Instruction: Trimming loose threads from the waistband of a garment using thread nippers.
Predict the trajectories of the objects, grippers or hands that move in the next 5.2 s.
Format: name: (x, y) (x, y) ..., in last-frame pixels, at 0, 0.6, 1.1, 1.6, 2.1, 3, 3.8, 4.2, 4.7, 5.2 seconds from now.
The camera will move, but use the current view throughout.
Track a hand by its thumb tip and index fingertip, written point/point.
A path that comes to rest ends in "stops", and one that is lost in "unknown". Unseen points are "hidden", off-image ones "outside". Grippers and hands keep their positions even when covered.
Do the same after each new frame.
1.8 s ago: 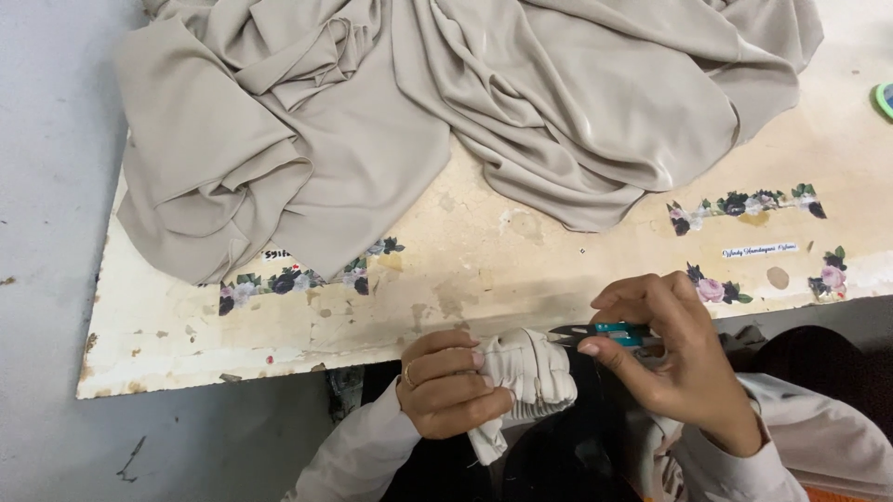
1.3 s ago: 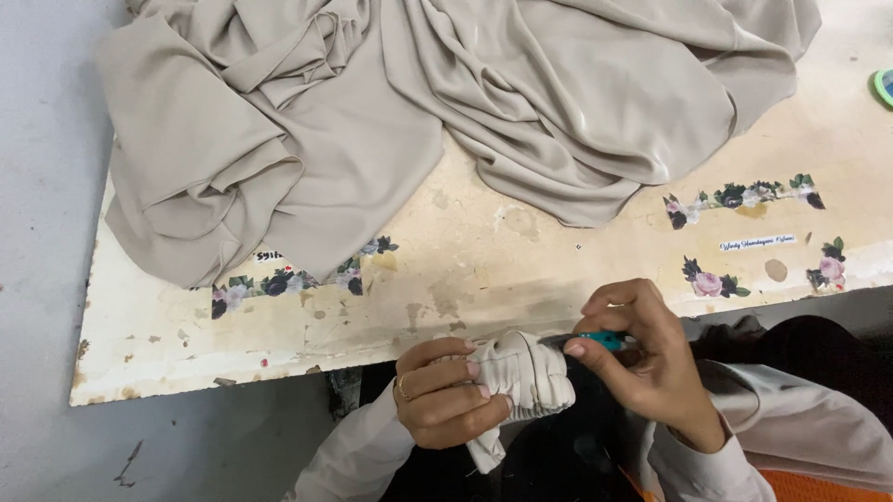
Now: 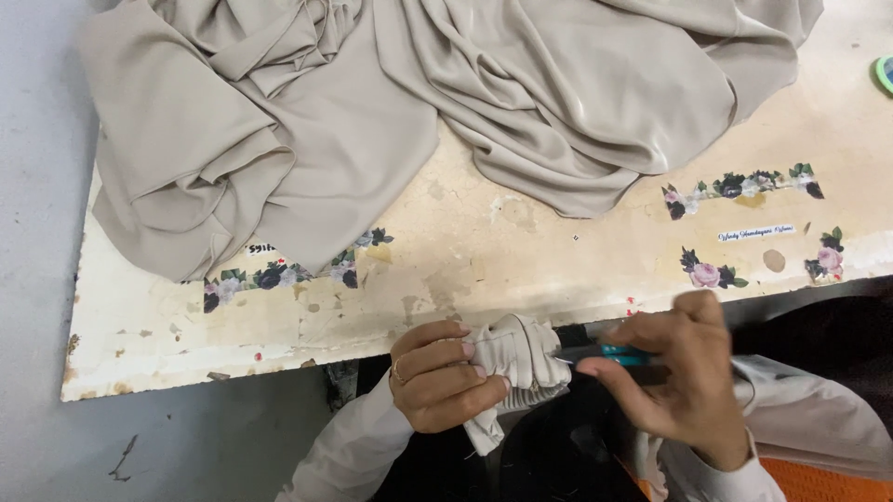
beige garment with elastic waistband: (513, 368) (522, 361) (537, 332) (526, 337) (524, 338) (497, 271) (501, 291) (506, 301) (534, 321) (492, 321)
teal and black thread nippers: (606, 356) (597, 376) (559, 437) (566, 378) (614, 340) (606, 197) (650, 272) (669, 273) (652, 280) (612, 281)
left hand: (505, 366)/(501, 380) (515, 366)/(502, 364) (534, 307)/(525, 321) (522, 282)/(510, 315) (547, 318)/(514, 271) (483, 212)/(416, 151) (533, 355)/(541, 298) (550, 468)/(556, 468) (534, 275)/(533, 282) (414, 211)/(405, 228)
right hand: (579, 364)/(621, 335) (579, 375)/(624, 364) (555, 406)/(521, 359) (560, 385)/(589, 357) (547, 355)/(619, 324) (569, 193)/(560, 183) (611, 262)/(615, 219) (620, 267)/(621, 224) (598, 279)/(591, 240) (556, 284)/(553, 238)

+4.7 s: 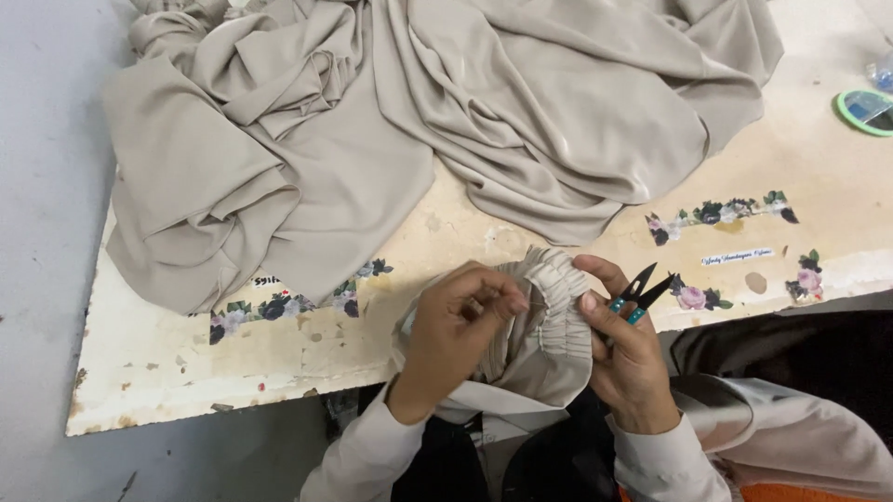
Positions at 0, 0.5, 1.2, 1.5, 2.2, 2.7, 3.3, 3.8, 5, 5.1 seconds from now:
beige garment with elastic waistband: (527, 342) (488, 343) (523, 339) (498, 310) (465, 315) (456, 342) (467, 360) (495, 355) (486, 342) (485, 343)
teal and black thread nippers: (635, 300) (598, 302) (653, 242) (614, 243) (541, 259) (503, 248) (610, 356) (547, 296) (535, 279) (537, 284)
left hand: (524, 297)/(523, 303) (412, 241)/(405, 256) (513, 341)/(481, 350) (424, 218)/(470, 214) (415, 237)/(393, 181) (456, 250)/(442, 286) (466, 212)/(404, 262) (522, 222)/(522, 240) (484, 208)/(487, 219) (489, 212)/(488, 224)
right hand: (585, 300)/(577, 264) (547, 305)/(542, 263) (587, 245)/(593, 196) (590, 231)/(577, 202) (472, 272)/(502, 280) (449, 226)/(476, 190) (550, 332)/(553, 324) (523, 263)/(517, 261) (486, 268)/(494, 263) (511, 276)/(496, 266)

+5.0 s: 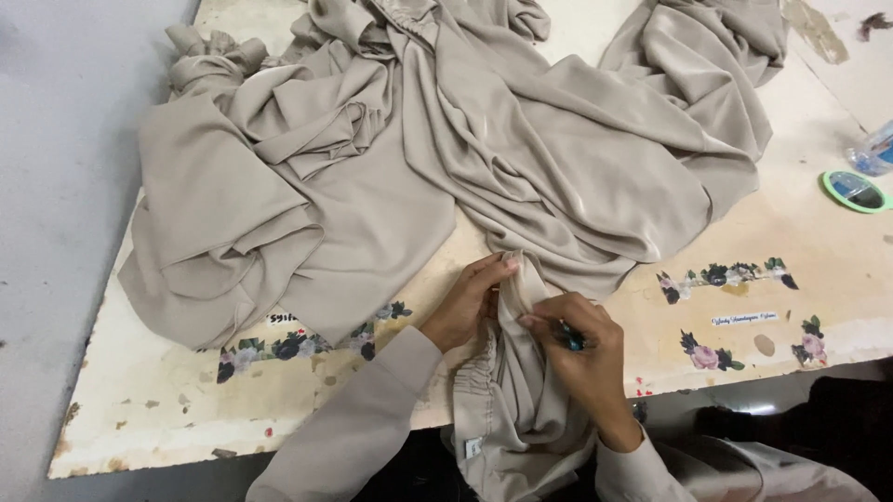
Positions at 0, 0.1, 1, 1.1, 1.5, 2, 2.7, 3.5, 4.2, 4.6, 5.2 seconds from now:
beige garment with elastic waistband: (516, 397) (516, 398) (520, 417) (514, 417) (521, 405) (527, 410) (533, 408) (535, 403) (541, 407) (531, 408) (560, 407)
teal and black thread nippers: (569, 336) (570, 341) (559, 387) (553, 381) (567, 381) (573, 393) (600, 394) (583, 379) (617, 398) (576, 391) (639, 376)
left hand: (515, 262)/(518, 273) (521, 267)/(519, 278) (529, 287)/(524, 252) (521, 293)/(542, 264) (542, 303)/(550, 272) (555, 322)/(573, 269) (553, 325)/(564, 261) (555, 323)/(572, 264) (528, 300)/(570, 271) (520, 280)/(565, 270) (548, 315)/(565, 309)
right hand: (520, 323)/(528, 318) (543, 331)/(530, 321) (564, 394)/(545, 356) (553, 376)/(546, 353) (539, 373)/(552, 349) (544, 390)/(552, 364) (576, 403)/(596, 376) (577, 379)/(582, 371) (601, 389)/(595, 375) (574, 397)/(570, 347) (616, 349)/(611, 353)

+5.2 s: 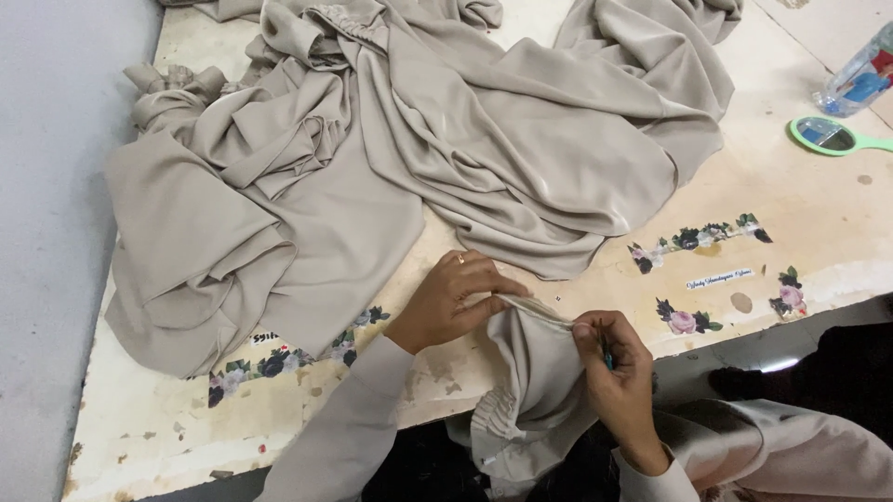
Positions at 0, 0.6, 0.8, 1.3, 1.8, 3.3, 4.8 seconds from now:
beige garment with elastic waistband: (530, 390) (537, 390) (534, 389) (524, 395) (513, 400) (509, 388) (515, 401)
teal and black thread nippers: (606, 351) (609, 333) (597, 334) (633, 369) (581, 382) (568, 424) (562, 307)
left hand: (509, 303)/(525, 295) (530, 326)/(537, 310) (539, 331)/(505, 314) (531, 322)/(516, 305) (530, 326)/(515, 315) (521, 308)/(511, 292) (529, 316)/(508, 305)
right hand: (581, 327)/(578, 332) (582, 315)/(576, 334) (573, 316)/(570, 331) (591, 378)/(599, 339) (593, 376)/(561, 361) (561, 422)/(541, 410) (524, 321)/(531, 276)

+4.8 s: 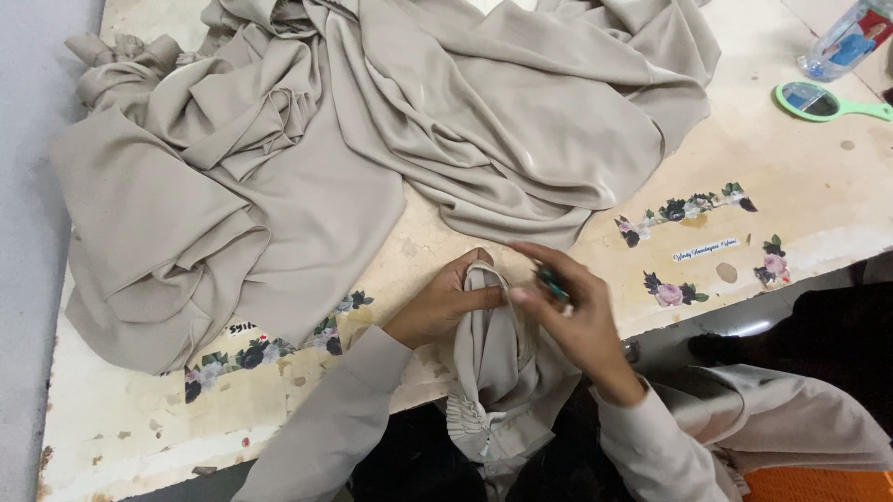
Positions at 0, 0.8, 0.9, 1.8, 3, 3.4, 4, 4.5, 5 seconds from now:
beige garment with elastic waistband: (502, 379) (503, 381) (503, 382) (487, 365) (471, 356) stops
teal and black thread nippers: (550, 282) (544, 293) (545, 293) (508, 226) (532, 296) (529, 273) (517, 329) (504, 271) (492, 270)
left hand: (515, 292)/(493, 281) (514, 303)/(492, 286) (512, 300)/(488, 287) (488, 304)/(461, 228) (428, 248)/(429, 199) (466, 256)/(472, 249) (443, 241)/(447, 240) (450, 246)/(452, 247) (457, 249)/(457, 246)
right hand: (510, 297)/(516, 250) (529, 298)/(532, 282) (528, 292)/(529, 283) (466, 231)/(463, 226) (498, 292)/(494, 294) (487, 257)/(492, 274) (481, 294)/(483, 293) (537, 258)/(517, 256) (533, 260)/(501, 258)

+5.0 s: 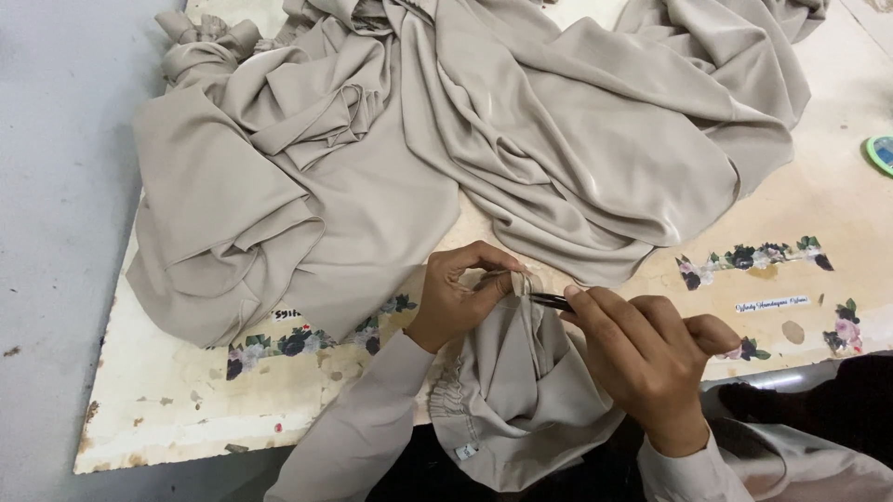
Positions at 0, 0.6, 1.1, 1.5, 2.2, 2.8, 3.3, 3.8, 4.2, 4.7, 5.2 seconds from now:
teal and black thread nippers: (561, 303) (552, 305) (541, 350) (577, 348) (617, 339) (613, 320) (592, 321) (586, 319) (591, 322) (582, 319) (572, 311)
left hand: (522, 274)/(523, 271) (526, 277)/(526, 275) (523, 276)/(524, 273) (522, 270)/(523, 267) (518, 281)/(523, 279) (519, 266)/(514, 285) (519, 264)/(516, 279) (522, 270)/(517, 285) (520, 268)/(515, 284) (526, 273)/(520, 292) (524, 270)/(523, 287)
right hand: (607, 299)/(573, 292) (561, 308)/(564, 292) (565, 330)/(541, 308) (551, 302)/(545, 310) (569, 323)/(569, 336) (594, 325)/(608, 308) (597, 321)/(602, 313) (595, 320)/(593, 310) (599, 318)/(601, 312) (584, 319)/(582, 311) (569, 312)/(570, 301)

